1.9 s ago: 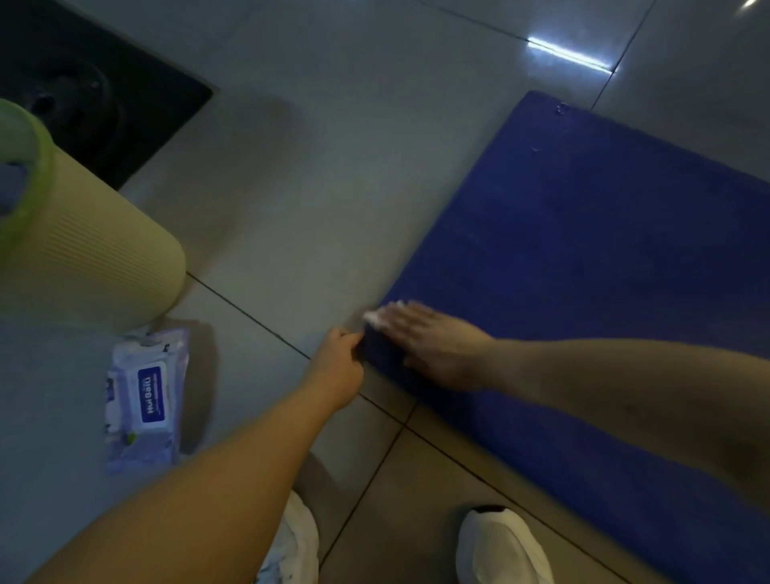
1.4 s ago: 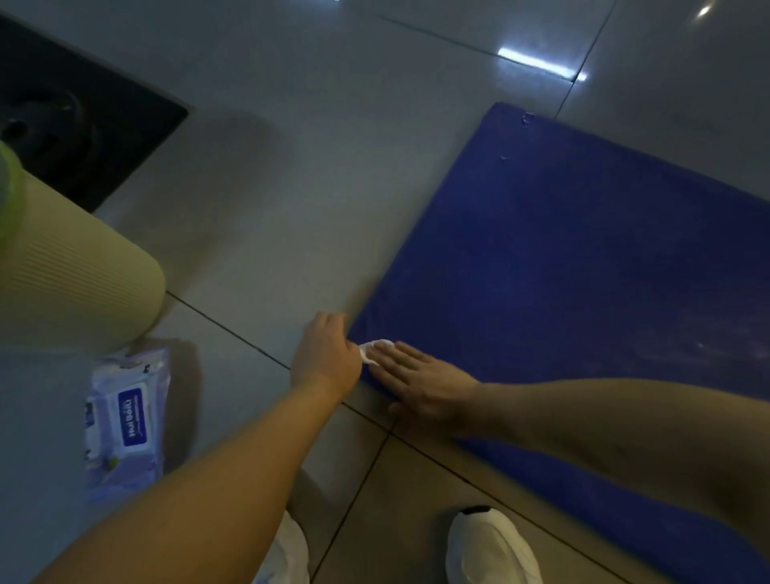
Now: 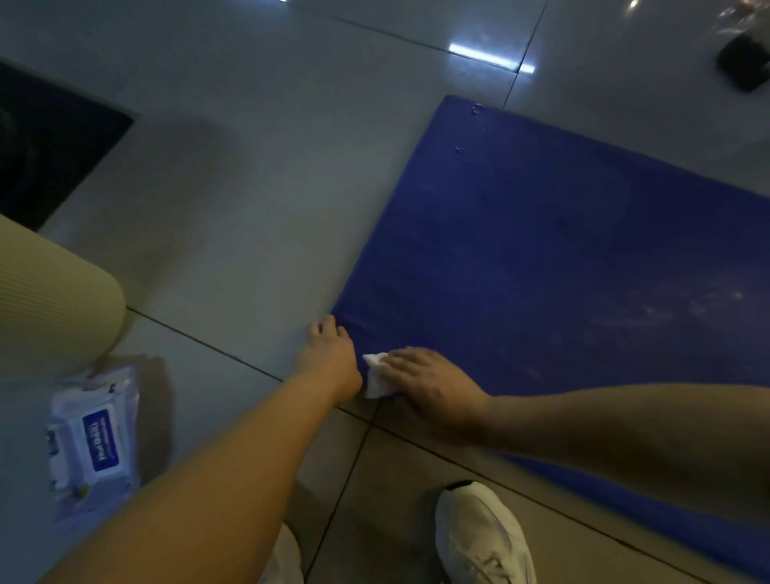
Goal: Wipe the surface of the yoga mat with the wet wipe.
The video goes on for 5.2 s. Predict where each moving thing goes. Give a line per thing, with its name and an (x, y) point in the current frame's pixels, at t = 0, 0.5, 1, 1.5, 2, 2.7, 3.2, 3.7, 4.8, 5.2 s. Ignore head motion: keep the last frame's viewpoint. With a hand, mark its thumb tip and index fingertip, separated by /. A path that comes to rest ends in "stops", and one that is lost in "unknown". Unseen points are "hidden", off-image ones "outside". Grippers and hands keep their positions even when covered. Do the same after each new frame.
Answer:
white wet wipe: (379, 374) (423, 332) (409, 285) (394, 346) (391, 329) (396, 369) (434, 271) (427, 358) (434, 351) (436, 358)
left hand: (351, 365)/(339, 323) (356, 375)/(337, 322) (355, 378)/(335, 322) (357, 378)/(335, 321) (358, 379)/(337, 321) (361, 379)/(338, 321) (359, 378)/(336, 323) (397, 327)/(379, 308) (436, 343)/(415, 338) (414, 345)/(408, 329)
right hand: (395, 398)/(374, 366) (404, 388)/(400, 336) (413, 330)/(410, 283) (392, 402)/(379, 358) (398, 382)/(387, 332) (417, 420)/(394, 376) (423, 315)/(429, 274) (440, 348)/(430, 321) (447, 324)/(444, 329) (461, 316)/(457, 327)

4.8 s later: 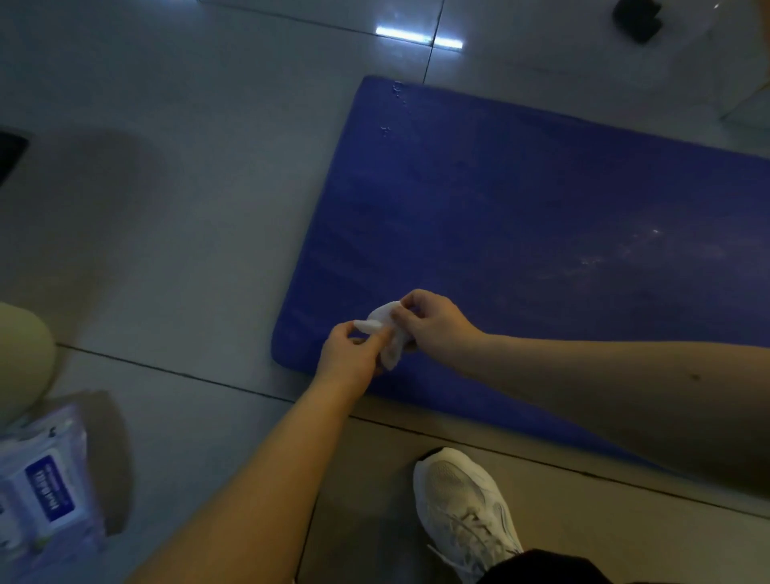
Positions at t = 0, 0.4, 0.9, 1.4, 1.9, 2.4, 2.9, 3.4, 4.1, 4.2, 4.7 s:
white wet wipe: (387, 332) (391, 339) (396, 345) (389, 349) (415, 265) (403, 292) (399, 265) (382, 288) (448, 222) (445, 223) (412, 264)
left hand: (387, 324)/(369, 323) (367, 330)/(361, 316) (376, 343)/(365, 328) (367, 335)/(368, 335) (357, 335)/(342, 305) (357, 368)/(347, 311) (349, 339)/(341, 314) (354, 348)/(333, 281) (356, 350)/(334, 281) (356, 350)/(334, 282) (331, 311)/(325, 291)
right hand: (395, 304)/(394, 309) (408, 293)/(407, 305) (412, 315)/(419, 294) (393, 340)/(393, 330) (426, 276)/(427, 278) (377, 345)/(390, 293) (394, 304)/(396, 261) (396, 329)/(384, 286) (414, 261)/(425, 224) (415, 259)/(431, 223) (416, 306)/(406, 263)

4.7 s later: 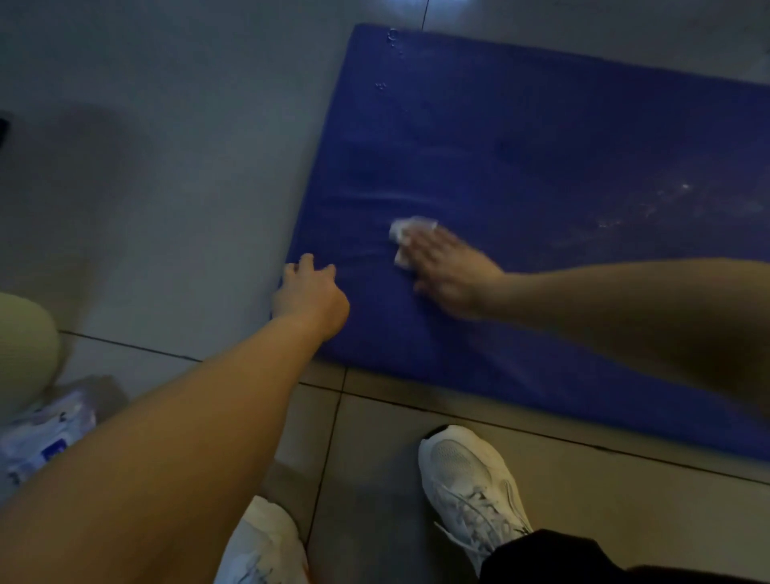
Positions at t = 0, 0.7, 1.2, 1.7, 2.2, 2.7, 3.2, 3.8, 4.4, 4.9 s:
white wet wipe: (410, 236) (404, 228) (384, 337) (401, 250) (410, 307) (430, 205) (384, 246) (548, 192) (445, 226) (402, 315)
left hand: (326, 290)/(320, 269) (368, 329)/(333, 282) (364, 327)/(336, 278) (359, 336)/(332, 280) (358, 341)/(332, 281) (363, 342)/(332, 280) stops
right hand: (417, 281)/(405, 235) (415, 269)/(399, 226) (405, 395)/(379, 352) (403, 302)/(392, 259) (444, 328)/(412, 309) (432, 243)/(429, 202) (372, 302)/(365, 258) (525, 207)/(547, 187) (442, 245)/(444, 213) (407, 355)/(391, 315)

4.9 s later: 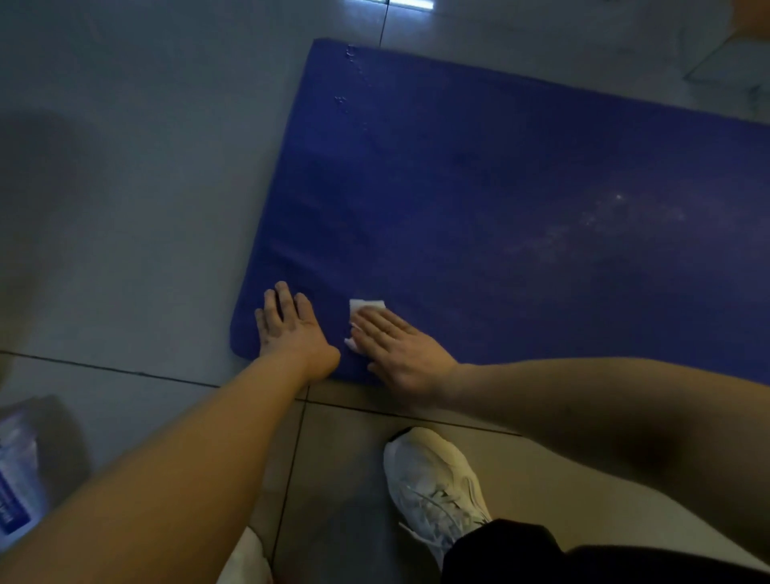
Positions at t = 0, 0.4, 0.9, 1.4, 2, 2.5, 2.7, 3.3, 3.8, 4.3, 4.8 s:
white wet wipe: (365, 323) (444, 268) (472, 294) (375, 365) (377, 332) (372, 259) (415, 234) (359, 205) (316, 263) (420, 226) (429, 212)
left hand: (331, 350)/(295, 291) (327, 350)/(294, 292) (325, 352)/(294, 293) (328, 350)/(294, 292) (322, 351)/(293, 290) (283, 320)/(254, 291) (272, 319)/(250, 300) (255, 319)/(242, 290) (278, 319)/(251, 299) (293, 322)/(241, 293) (293, 323)/(240, 292)
right hand: (370, 362)/(353, 323) (426, 298)/(436, 264) (467, 322)/(469, 286) (394, 407)/(368, 373) (380, 376)/(365, 335) (375, 286)/(369, 254) (406, 255)/(414, 226) (354, 224)/(361, 196) (321, 299)/(308, 264) (406, 245)/(416, 232) (423, 224)/(434, 200)

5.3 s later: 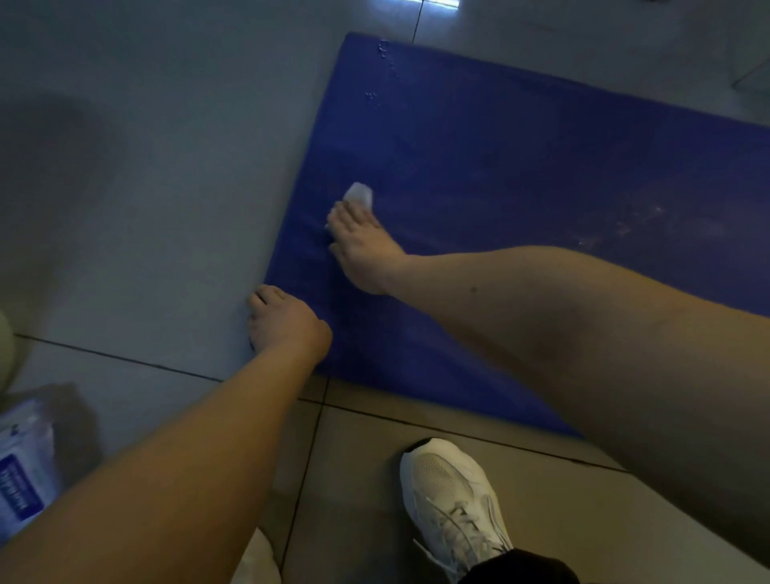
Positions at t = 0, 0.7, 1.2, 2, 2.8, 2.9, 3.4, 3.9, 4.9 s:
white wet wipe: (354, 204) (430, 196) (332, 217) outside (160, 95) (201, 100) (374, 166) (485, 17) (440, 68)
left hand: (315, 320)/(261, 287) (313, 319)/(263, 289) (302, 243)/(294, 248) outside (139, 59)/(144, 57) (180, 71)/(188, 67) (371, 160)/(374, 122) outside (385, 144)/(388, 145)
right hand: (336, 242)/(337, 209) (423, 214)/(428, 197) (331, 186)/(329, 210) outside (193, 93)/(195, 105) (219, 110)/(230, 127) (386, 164)/(399, 152) outside/(481, 2) (394, 114)/(385, 131)

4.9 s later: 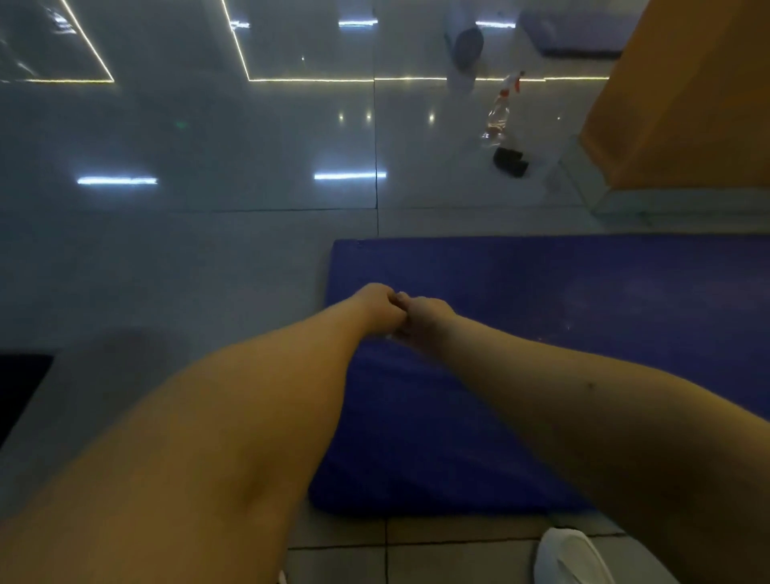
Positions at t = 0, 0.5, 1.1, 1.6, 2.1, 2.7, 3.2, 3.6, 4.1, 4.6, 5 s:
white wet wipe: (417, 270) (408, 270) (379, 242) (345, 244) (382, 238) (379, 237) (363, 238) (386, 235) (436, 237) (413, 240) (362, 252)
right hand: (396, 300)/(393, 310) (409, 260)/(408, 256) (380, 236)/(377, 252) (336, 267)/(336, 247) (374, 253)/(384, 229) (361, 254)/(377, 235) (342, 257)/(357, 240) (375, 253)/(386, 233) (426, 250)/(444, 237) (402, 250)/(408, 236) (362, 253)/(361, 257)

